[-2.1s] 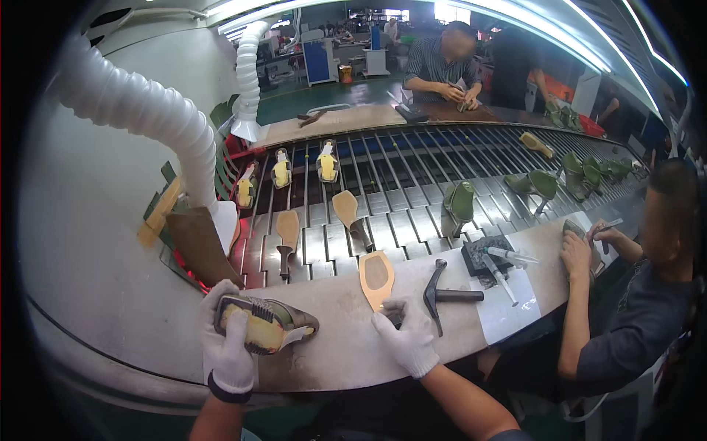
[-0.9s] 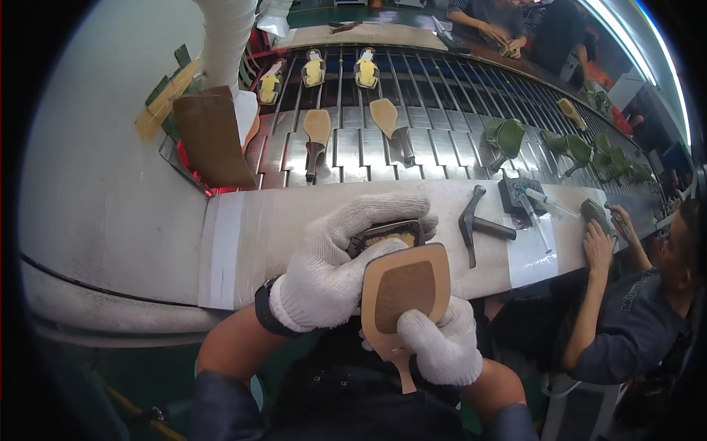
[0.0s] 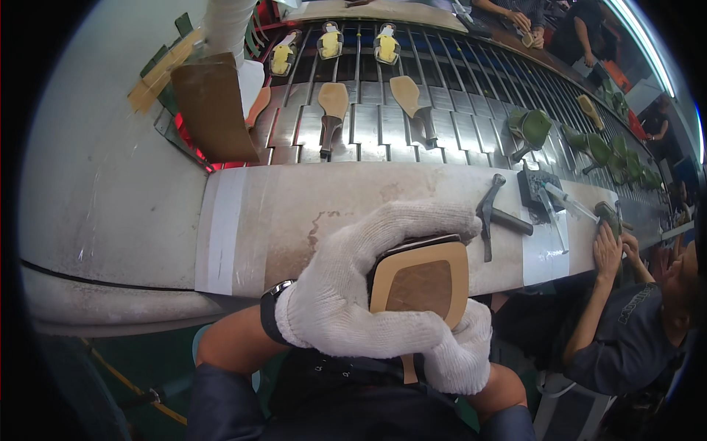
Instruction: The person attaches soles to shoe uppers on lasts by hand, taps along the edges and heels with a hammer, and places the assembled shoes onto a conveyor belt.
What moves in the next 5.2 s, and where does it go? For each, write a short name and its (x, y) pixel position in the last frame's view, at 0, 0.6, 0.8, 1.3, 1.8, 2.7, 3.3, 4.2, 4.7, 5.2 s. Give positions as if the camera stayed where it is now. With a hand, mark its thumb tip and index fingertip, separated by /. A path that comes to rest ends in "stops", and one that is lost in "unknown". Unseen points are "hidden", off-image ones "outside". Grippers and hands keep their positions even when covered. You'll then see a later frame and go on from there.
metallic shoe upper on green last: (411, 244) (437, 237) (436, 240) (386, 195) (385, 240) (323, 249) (326, 235) (363, 199) (329, 243) (308, 243)
tan sole with high heel: (418, 298) (433, 297) (420, 303) (402, 270) (444, 236) (303, 300) (288, 271) (376, 223) (357, 257) (327, 248)
left hand: (437, 333)/(450, 206) (437, 267)/(463, 202) (415, 238)/(454, 212) (387, 130)/(431, 168) (411, 142)/(448, 132) (271, 224)/(294, 219) (275, 224)/(278, 206) (348, 232)/(351, 199) (347, 201)/(363, 184) (308, 160)/(353, 194)
right hand: (410, 310)/(393, 324) (423, 307)/(399, 302) (412, 307)/(394, 317) (405, 292)/(386, 285) (451, 240)/(418, 232) (321, 318)/(332, 313) (313, 292)/(330, 281) (419, 244)/(421, 237) (375, 244)/(381, 182) (348, 261)/(331, 229)

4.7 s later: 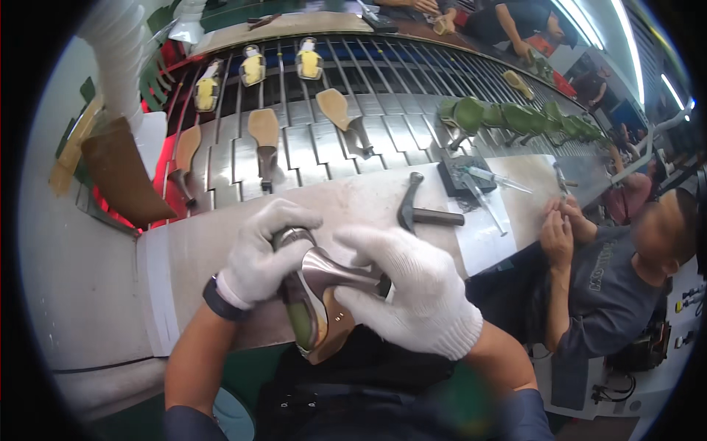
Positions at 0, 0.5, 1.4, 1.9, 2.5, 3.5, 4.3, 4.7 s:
metallic shoe upper on green last: (300, 292) (283, 303) (283, 311) (309, 309) (315, 309) (316, 308) (302, 291) (293, 290)
tan sole with high heel: (337, 303) (304, 304) (306, 312) (337, 301) (345, 296) (345, 303) (305, 324) (305, 325)
left hand: (308, 243)/(320, 219) (257, 212)/(312, 234) (288, 217)/(311, 226) (317, 206)/(332, 215) (333, 208)/(338, 203) (340, 236)/(334, 204) (313, 338)/(284, 292) (317, 340)/(289, 299)
right hand: (353, 287)/(346, 223) (329, 310)/(304, 286) (307, 270)/(278, 238) (317, 242)/(332, 235) (330, 279)/(333, 240) (324, 268)/(329, 243) (316, 320)/(311, 265) (313, 323)/(309, 272)

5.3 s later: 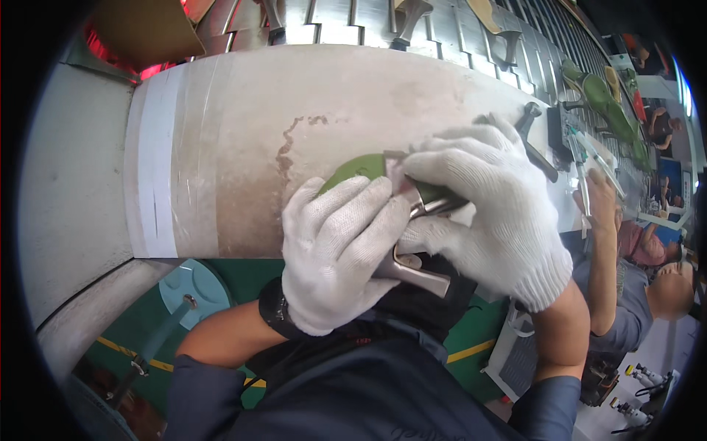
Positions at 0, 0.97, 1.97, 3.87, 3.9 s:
metallic shoe upper on green last: (381, 182) (439, 177) (450, 175) (422, 178) (421, 177)
tan sole with high heel: (411, 248) (452, 207) (457, 205) (391, 246) (388, 247)
dark cobbler's hammer: (532, 146) (532, 146) (552, 164) (448, 291) (442, 294)
left hand: (403, 257)/(404, 201) (420, 207)/(436, 137) (431, 208)/(470, 123) (393, 201)/(413, 139) (393, 200)/(413, 139)
right hand: (407, 238)/(424, 161) (495, 166)/(513, 111) (521, 176)/(497, 134) (411, 270)/(434, 237) (407, 273)/(428, 239)

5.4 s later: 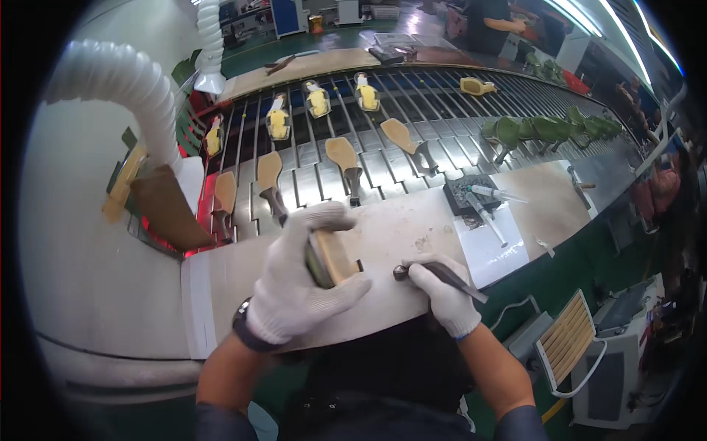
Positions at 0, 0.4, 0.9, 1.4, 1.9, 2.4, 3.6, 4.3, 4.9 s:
metallic shoe upper on green last: (316, 262) (319, 286) (296, 310) (295, 302) (295, 300) (302, 302) (308, 309) (299, 301) (260, 272)
tan sole with high heel: (336, 257) (359, 285) (337, 316) (327, 300) (327, 292) (337, 298) (352, 299) (332, 296) (268, 300)
dark cobbler's hammer: (440, 275) (417, 325) (392, 356) (388, 336) (365, 371) (367, 313) (329, 257) (381, 333) (388, 252)
left hand: (362, 279)/(336, 202) (391, 298)/(373, 241) (355, 341)/(336, 314) (348, 334)/(323, 317) (334, 335)/(328, 319) (342, 336)/(335, 323) (345, 340)/(338, 333) (340, 332)/(334, 321) (214, 314)/(230, 278)
right hand: (416, 266)/(407, 263) (389, 338)/(382, 298) (370, 364)/(357, 338) (381, 344)/(372, 320) (351, 378)/(338, 360) (361, 331)/(355, 312) (319, 277)/(323, 276) (392, 326)/(389, 309) (394, 295)/(387, 264)

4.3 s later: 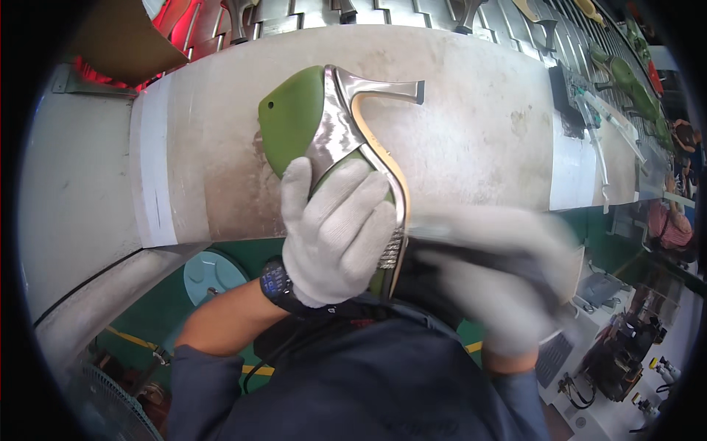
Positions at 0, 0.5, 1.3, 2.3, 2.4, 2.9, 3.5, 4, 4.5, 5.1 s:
metallic shoe upper on green last: (326, 154) (261, 94) (616, 35) (608, 54) stops
tan sole with high heel: (382, 154) (269, 152) (616, 55) (613, 78) stops
dark cobbler's hammer: (486, 265) (504, 119) stops
tan sole with high heel: (536, 19) (536, 19) (536, 19) (547, 9) outside (383, 72) (367, 80) stops
metallic shoe upper on green last: outside outside outside outside outside outside outside outside outside (183, 77)
left hand: (384, 219)/(391, 207) (156, 194)/(201, 109) (417, 124)/(421, 79) (255, 281)/(264, 280) (257, 279)/(265, 278) (253, 277)/(260, 275) (251, 207)/(244, 185) (251, 211)/(244, 189) (327, 137)/(232, 36) (150, 84)/(161, 40)
right hand: (506, 258)/(492, 215) (500, 192)/(503, 138) (629, 42)/(624, 40) (550, 9)/(555, 18) outside/(560, 7) (403, 135)/(431, 109) outside outside (418, 22)/(391, 4) (467, 122)/(460, 99)

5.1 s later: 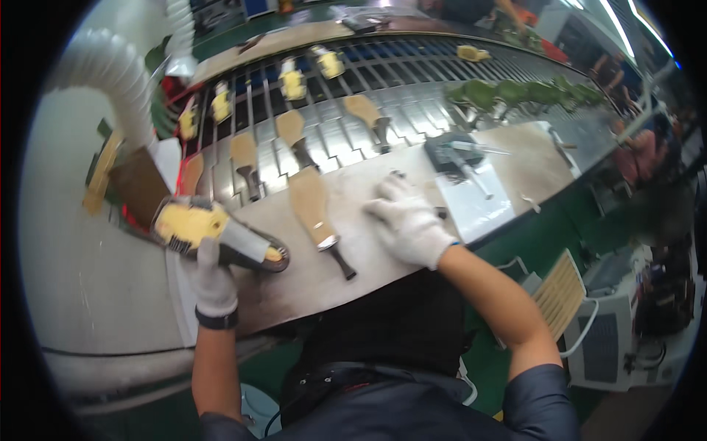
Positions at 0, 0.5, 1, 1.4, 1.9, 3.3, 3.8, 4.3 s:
tan sole with high heel: (318, 218) (320, 200) (348, 191) (342, 191) (396, 296) (351, 296) stops
metallic shoe upper on green last: (219, 234) (219, 227) (217, 233) (217, 234) (224, 236) (302, 257) (302, 261) (298, 263)
left hand: (204, 236)/(198, 210) (194, 216)/(212, 198) (190, 228)/(210, 204) (190, 235)/(203, 197) (188, 239)/(216, 208) (349, 320)/(333, 230) (346, 325)/(328, 235) (324, 285)/(331, 237)
right hand: (380, 219)/(372, 208) (339, 249)/(333, 236) (322, 223)/(329, 226) (321, 223)/(336, 232) (421, 309)/(408, 292) (354, 305)/(343, 299) (349, 310)/(341, 304) (352, 305)/(339, 301)

